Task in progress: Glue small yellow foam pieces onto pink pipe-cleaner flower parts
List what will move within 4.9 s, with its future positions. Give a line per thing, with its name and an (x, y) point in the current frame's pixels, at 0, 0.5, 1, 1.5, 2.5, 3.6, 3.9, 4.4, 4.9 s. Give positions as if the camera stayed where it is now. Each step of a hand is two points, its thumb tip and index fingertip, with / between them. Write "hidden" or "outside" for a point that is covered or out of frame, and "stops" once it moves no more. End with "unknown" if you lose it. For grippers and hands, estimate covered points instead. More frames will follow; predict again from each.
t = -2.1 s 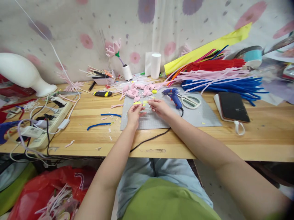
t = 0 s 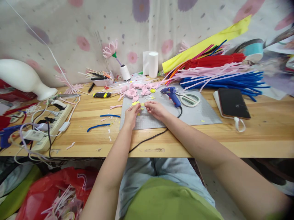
left hand: (139, 103)/(139, 105) (137, 102)/(139, 104) (138, 104)/(139, 104) (138, 103)/(140, 105) (130, 100)/(139, 106) (116, 104)/(119, 105) (105, 106)/(109, 106) (143, 108)/(142, 108) (139, 106)/(138, 107)

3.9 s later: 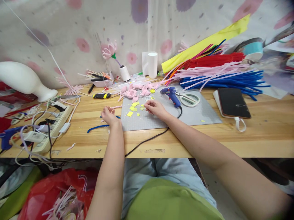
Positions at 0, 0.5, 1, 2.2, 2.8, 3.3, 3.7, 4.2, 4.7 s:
left hand: (106, 106)/(109, 107) (143, 108)/(142, 109) (139, 106)/(138, 108) (141, 105)/(140, 108) (143, 106)/(141, 107) (137, 102)/(139, 105) (144, 103)/(143, 104) (145, 104)/(144, 105) (144, 104)/(144, 107)

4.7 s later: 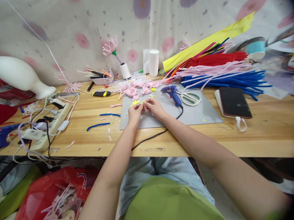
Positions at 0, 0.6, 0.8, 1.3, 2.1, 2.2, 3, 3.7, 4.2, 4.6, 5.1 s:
small yellow foam piece: (143, 102) (143, 102) (143, 102) (143, 103) (144, 104) (143, 103) (143, 105) (136, 104) (134, 104) (137, 104) (142, 105)
left hand: (145, 102)/(144, 105) (143, 103)/(141, 104) (143, 103)/(142, 104) (145, 103)/(142, 104) (145, 104)/(143, 105) (144, 104)/(143, 105) (143, 104)/(143, 105) (135, 102)/(133, 103) (133, 102)/(132, 103) (137, 103)/(136, 104) (143, 104)/(142, 104)
right hand: (143, 102)/(146, 104) (145, 101)/(147, 103) (145, 101)/(147, 102) (141, 102)/(146, 105) (144, 102)/(147, 104) (147, 99)/(149, 100) (144, 105)/(143, 106) (147, 104)/(148, 104) (147, 110)/(147, 109) (147, 109)/(148, 110) (145, 103)/(149, 104)

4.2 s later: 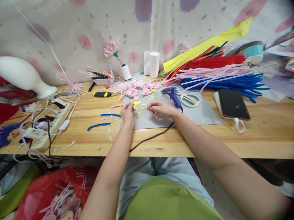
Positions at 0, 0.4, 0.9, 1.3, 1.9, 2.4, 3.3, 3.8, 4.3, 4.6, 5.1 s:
small yellow foam piece: (134, 105) (137, 104) (143, 105) (145, 105) stops
left hand: (134, 102)/(132, 103) (138, 104)/(136, 104) (143, 105)/(142, 105) (143, 104)/(144, 106) (143, 103)/(143, 105) (145, 105)/(144, 105) (146, 105)/(145, 106) (146, 104)/(145, 107) stops
right hand: (148, 111)/(147, 110) (148, 110)/(148, 111) (146, 104)/(149, 105) (144, 103)/(148, 105) (142, 107)/(145, 107) (145, 106)/(147, 107) (145, 108)/(147, 108) (145, 103)/(146, 107) (142, 106)/(144, 106) (144, 107)/(145, 103) (144, 104)/(146, 105)

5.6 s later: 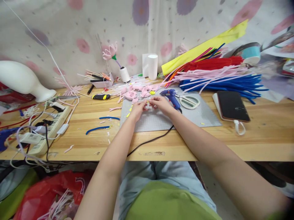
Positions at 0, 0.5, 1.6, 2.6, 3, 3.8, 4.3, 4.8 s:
left hand: (148, 99)/(148, 103) (151, 104)/(150, 104) (149, 103)/(148, 103) (147, 101)/(143, 104) (147, 102)/(144, 104) (147, 104)/(147, 103) (146, 104)/(145, 105) (149, 106)/(148, 107)
right hand: (147, 101)/(150, 103) (149, 103)/(152, 105) (149, 102)/(151, 105) (148, 106)/(148, 102) (146, 104)/(148, 105) (147, 104)/(149, 106) (165, 103)/(166, 102) (164, 98)/(168, 97)

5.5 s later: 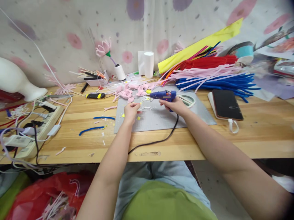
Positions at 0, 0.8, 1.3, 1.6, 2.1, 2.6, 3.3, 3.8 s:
blue hot glue gun: (164, 95) (159, 103) (159, 102) (159, 102) (160, 101) (160, 102) (161, 100) (167, 94)
right hand: (159, 100)/(162, 104) (154, 108)/(155, 108) (154, 108)/(155, 106) (154, 108)/(155, 106) (155, 107)/(155, 106) (155, 108)/(155, 106) (155, 105)/(156, 104) (162, 97)/(166, 99)

